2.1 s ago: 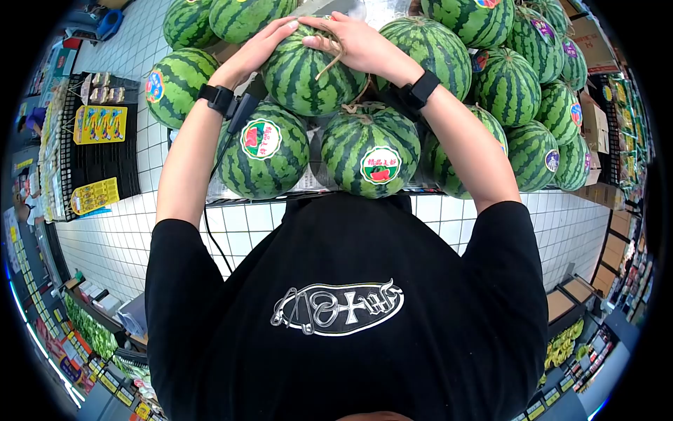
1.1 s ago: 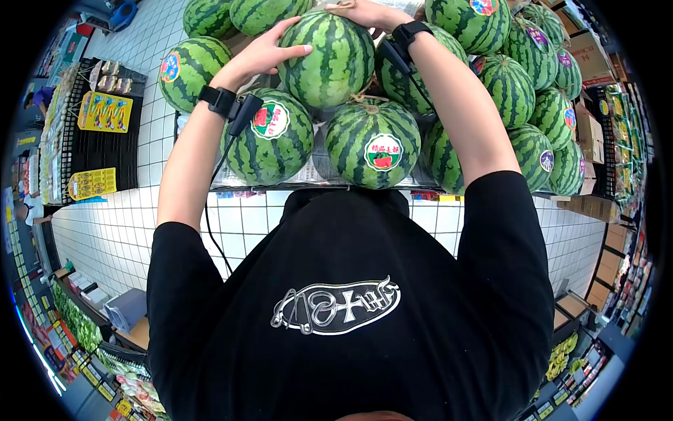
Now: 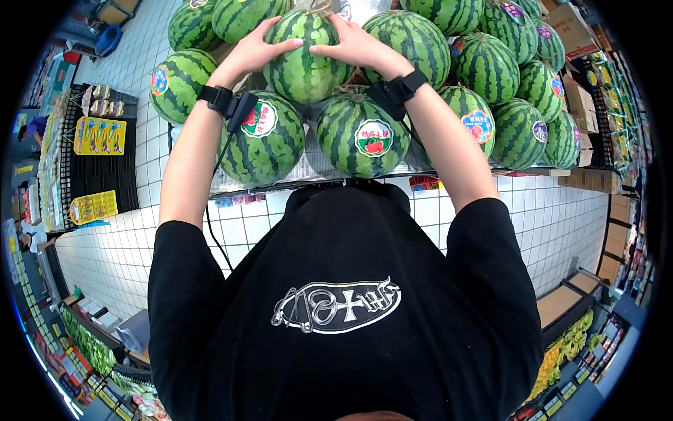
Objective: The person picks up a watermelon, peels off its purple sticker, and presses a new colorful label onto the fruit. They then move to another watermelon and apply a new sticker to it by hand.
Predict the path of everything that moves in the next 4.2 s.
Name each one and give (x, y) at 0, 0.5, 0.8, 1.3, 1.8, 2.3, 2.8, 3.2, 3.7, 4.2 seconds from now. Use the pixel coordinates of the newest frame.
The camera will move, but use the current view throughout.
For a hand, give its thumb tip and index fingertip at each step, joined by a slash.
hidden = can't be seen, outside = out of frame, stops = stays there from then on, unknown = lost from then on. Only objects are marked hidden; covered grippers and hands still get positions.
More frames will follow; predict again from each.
round white, green and red sticker: (259, 119) (259, 119) (259, 119) (259, 119) (259, 119) (247, 134) (249, 148) stops
left hand: (299, 41)/(279, 16) (285, 53)/(276, 28) (299, 59)/(303, 32) (299, 51)/(299, 30) (256, 126)/(245, 102) (241, 136)/(239, 133) (231, 155)/(232, 160) (229, 152)/(228, 156) (235, 149)/(230, 155) (234, 149)/(225, 157)
right hand: (309, 49)/(326, 13) (320, 72)/(321, 36) (393, 62)/(390, 29) (399, 63)/(389, 24) (323, 67)/(328, 42) (259, 144)/(261, 126) (244, 140)/(244, 131) (246, 141)/(250, 128) (248, 141)/(251, 130) (250, 142)/(252, 136)

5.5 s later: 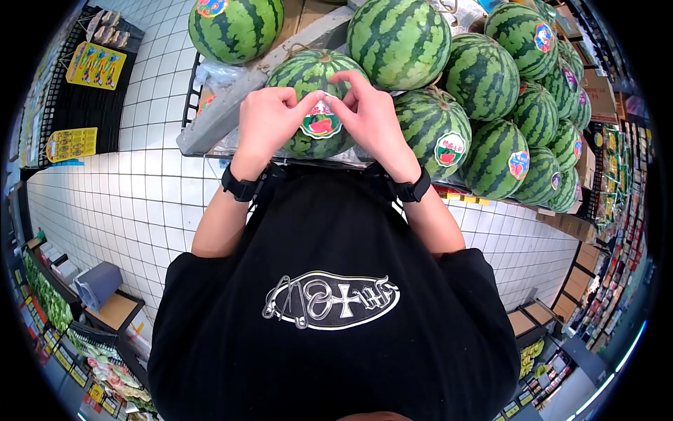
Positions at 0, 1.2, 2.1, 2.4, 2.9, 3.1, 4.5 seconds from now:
left hand: (319, 95)/(285, 117) (304, 106)/(284, 114) (314, 104)/(284, 117) (304, 110)/(276, 117) (300, 117)/(271, 121) (300, 116)/(271, 121) (310, 117)/(270, 126)
right hand: (328, 100)/(333, 84) (335, 105)/(333, 83) (321, 106)/(333, 82) (333, 103)/(330, 81) (340, 108)/(333, 80) (340, 108)/(334, 79) (337, 112)/(344, 75)

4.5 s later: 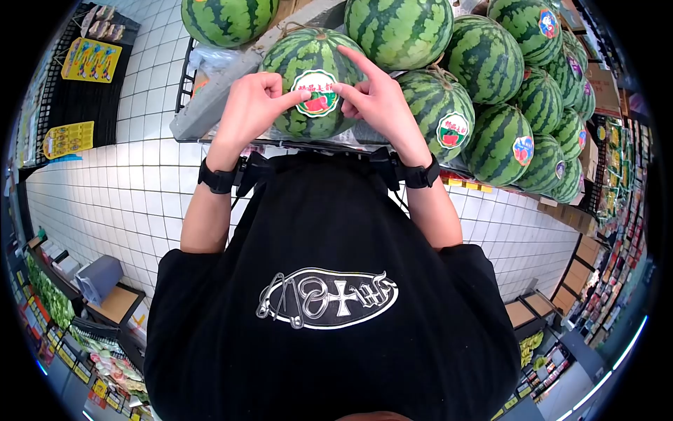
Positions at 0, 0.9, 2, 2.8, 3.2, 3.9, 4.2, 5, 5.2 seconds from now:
left hand: (305, 95)/(263, 105) (313, 95)/(270, 106) (305, 118)/(274, 106) (309, 102)/(274, 106) (298, 99)/(275, 101) (305, 97)/(277, 99) (294, 98)/(276, 97) (303, 98)/(307, 68) (304, 94)/(307, 69)
right hand: (334, 89)/(341, 53) (325, 95)/(346, 52) (321, 104)/(340, 54) (332, 102)/(341, 57) (331, 96)/(341, 58) (330, 87)/(344, 52) (337, 82)/(343, 51) (330, 91)/(337, 68) (327, 94)/(331, 77)

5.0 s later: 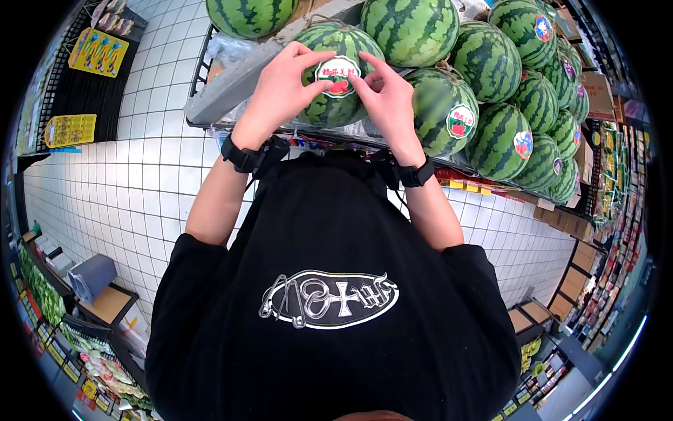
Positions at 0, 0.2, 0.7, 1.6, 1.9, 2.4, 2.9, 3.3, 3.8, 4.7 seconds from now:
left hand: (327, 81)/(333, 54) (328, 78)/(332, 55) (333, 59)/(330, 54) (324, 84)/(316, 73) (323, 82)/(314, 71) (331, 78)/(314, 73) (329, 74)/(307, 74) (331, 67)/(297, 74) (332, 60)/(299, 72) (323, 92)/(327, 72)
right hand: (352, 76)/(359, 57) (349, 79)/(353, 65) (350, 73)/(356, 61) (350, 79)/(351, 74) (350, 74)/(353, 68) (347, 72)/(354, 67) (347, 73)/(363, 71) (344, 69)/(368, 74) (344, 58)/(368, 73) (361, 88)/(362, 67)

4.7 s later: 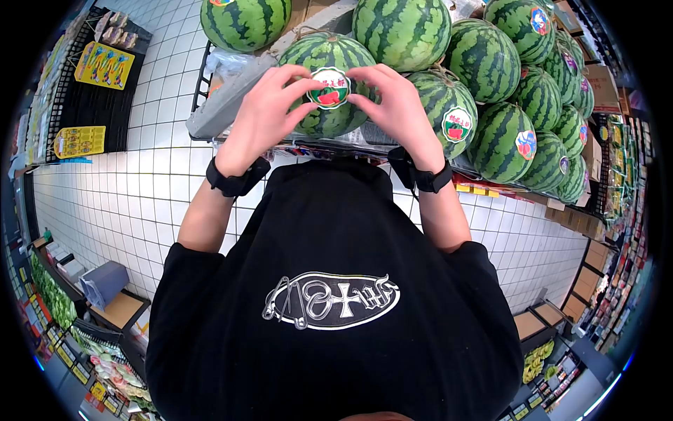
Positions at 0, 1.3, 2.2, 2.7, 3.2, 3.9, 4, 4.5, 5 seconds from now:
left hand: (312, 104)/(314, 85) (319, 111)/(326, 77) (441, 148)/(464, 126) (445, 155)/(462, 127) (444, 156)/(462, 127) (358, 156)/(373, 131) (305, 156)/(314, 127) (135, 224)/(122, 208) (128, 206)/(124, 192)
right hand: (349, 98)/(349, 76) (338, 116)/(336, 74) (445, 152)/(465, 123) (452, 156)/(472, 129) (448, 157)/(471, 128) (415, 152)/(448, 123) (398, 152)/(430, 122) (286, 131)/(297, 85) (274, 113)/(287, 72)

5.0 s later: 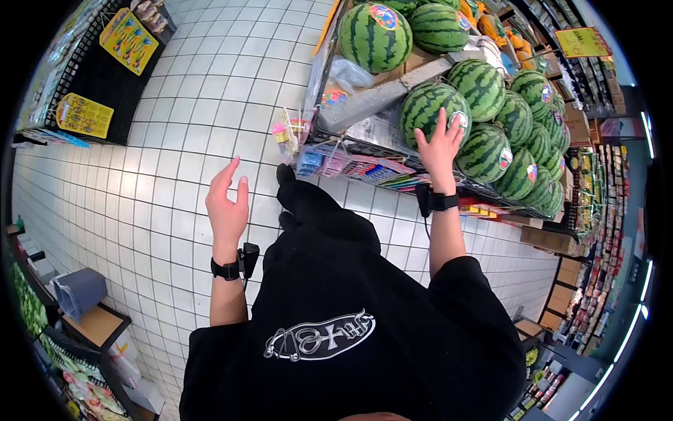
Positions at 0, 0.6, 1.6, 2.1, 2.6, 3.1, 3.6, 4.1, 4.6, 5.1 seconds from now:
watermelon with blue oval label: (375, 38) (375, 38) (375, 38) (375, 38) (375, 38) (375, 38) (377, 37) (378, 42) (379, 46) (391, 50)
left hand: (242, 178)/(238, 159) (235, 104)/(235, 88) (297, 53)/(311, 40) (262, 18)/(280, 4) (289, 11)/outside (343, 1)/outside (361, 12)/(386, 4) (353, 20)/(388, 5) (363, 18)/(400, 10) (389, 19)/(405, 13)
right hand: (416, 130)/(441, 107) (424, 106)/(437, 95) (430, 101)/(463, 107) (373, 58)/(407, 76) (355, 36)/(381, 44) (372, 21)/(395, 20) (380, 31)/(402, 36) (372, 32)/(409, 45) (374, 32)/(406, 59) (398, 41)/(416, 61)

